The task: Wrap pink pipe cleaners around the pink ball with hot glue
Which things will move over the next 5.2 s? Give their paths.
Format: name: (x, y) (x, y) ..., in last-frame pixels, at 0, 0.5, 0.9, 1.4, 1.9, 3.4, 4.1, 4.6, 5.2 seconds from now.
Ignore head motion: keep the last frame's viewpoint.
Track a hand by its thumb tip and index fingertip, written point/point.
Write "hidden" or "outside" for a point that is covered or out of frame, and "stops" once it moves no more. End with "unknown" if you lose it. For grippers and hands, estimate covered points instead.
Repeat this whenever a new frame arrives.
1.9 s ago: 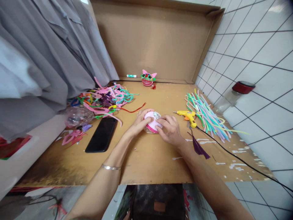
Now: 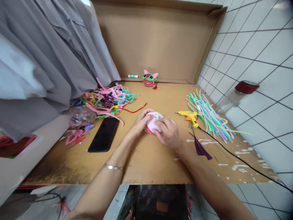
left hand: (152, 117)/(154, 113) (153, 118)/(154, 113) (153, 121)/(155, 113) (153, 121)/(156, 113) (154, 120)/(155, 113) (155, 123)/(156, 115) stops
right hand: (154, 130)/(153, 124) (154, 129)/(154, 124) (154, 129)/(154, 124) (154, 129)/(154, 124) (154, 130)/(154, 124) (162, 128)/(159, 128) (162, 129)/(156, 123) (162, 129)/(156, 122) (162, 129)/(155, 121)

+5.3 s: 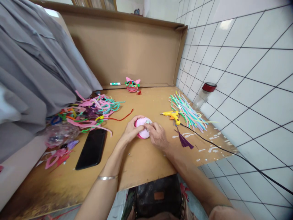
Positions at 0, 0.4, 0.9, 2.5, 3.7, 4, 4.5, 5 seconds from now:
pale pink pipe cleaner: hidden hidden hidden hidden (198, 82) (173, 94) (185, 134) (192, 142)
right hand: (150, 131)/(143, 124) (149, 131)/(143, 124) (149, 130)/(143, 124) (191, 108)/(194, 107) (195, 84)/(194, 80) (171, 90)/(169, 82) (161, 130)/(156, 131) (162, 131)/(158, 133)

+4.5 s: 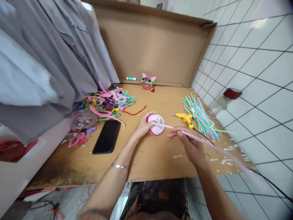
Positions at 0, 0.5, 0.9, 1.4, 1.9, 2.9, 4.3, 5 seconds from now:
pale pink pipe cleaner: (201, 141) (208, 150) (199, 157) (187, 161) (167, 161) (178, 161) (172, 143) (172, 143)
yellow hot glue gun: (186, 118) (186, 118) (186, 118) (186, 118) (186, 118) (186, 118) (186, 114) (176, 116)
right hand: (177, 132)/(170, 132) (178, 133)/(172, 135) (171, 135)/(166, 134) (166, 139)/(160, 136) (161, 126)/(155, 123) (162, 125)/(160, 128) (184, 118)/(188, 118) (174, 119)/(179, 116)

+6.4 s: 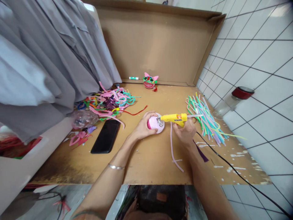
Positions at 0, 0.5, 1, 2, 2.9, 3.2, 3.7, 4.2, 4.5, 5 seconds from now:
yellow hot glue gun: (176, 119) (176, 119) (176, 119) (177, 119) (176, 119) (176, 119) (188, 113) (196, 116) (195, 117) (197, 119)
right hand: (176, 123)/(178, 118) (176, 123)/(178, 117) (176, 123)/(179, 120) (176, 122)/(179, 119) (176, 123)/(179, 119) (177, 123)/(179, 119) (182, 117)/(189, 115) (195, 120)/(197, 119) (197, 122)/(200, 119) (171, 118)/(170, 119)

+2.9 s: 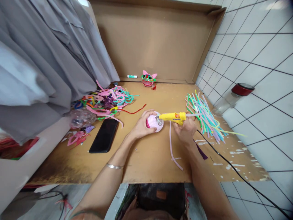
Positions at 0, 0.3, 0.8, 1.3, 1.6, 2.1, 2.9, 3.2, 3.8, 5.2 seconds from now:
pale pink pipe cleaner: (170, 144) (170, 144) (170, 144) (170, 144) (170, 144) (170, 144) (183, 156) (186, 173) (177, 158) (187, 154)
yellow hot glue gun: (175, 117) (175, 117) (187, 110) (196, 114) (194, 115) (196, 117) stops
right hand: (175, 121)/(178, 117) (176, 121)/(178, 117) (181, 115)/(188, 113) (194, 118)/(197, 117) (196, 120)/(199, 116) (170, 116)/(169, 117) (173, 120)/(171, 120) (171, 124)/(168, 125) (175, 117)/(175, 115) (169, 117)/(172, 119)

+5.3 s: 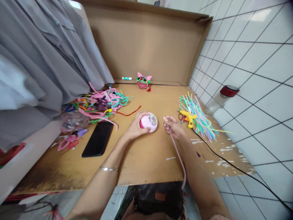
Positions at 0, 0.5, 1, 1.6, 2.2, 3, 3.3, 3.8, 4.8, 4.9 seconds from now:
pale pink pipe cleaner: (178, 153) (176, 153) (173, 151) (175, 148) (165, 160) stops
right hand: (163, 119)/(166, 120) (165, 118)/(166, 116) (165, 121)/(166, 116) (160, 120)/(158, 119) (156, 126)/(152, 127) (154, 127)/(151, 127) stops

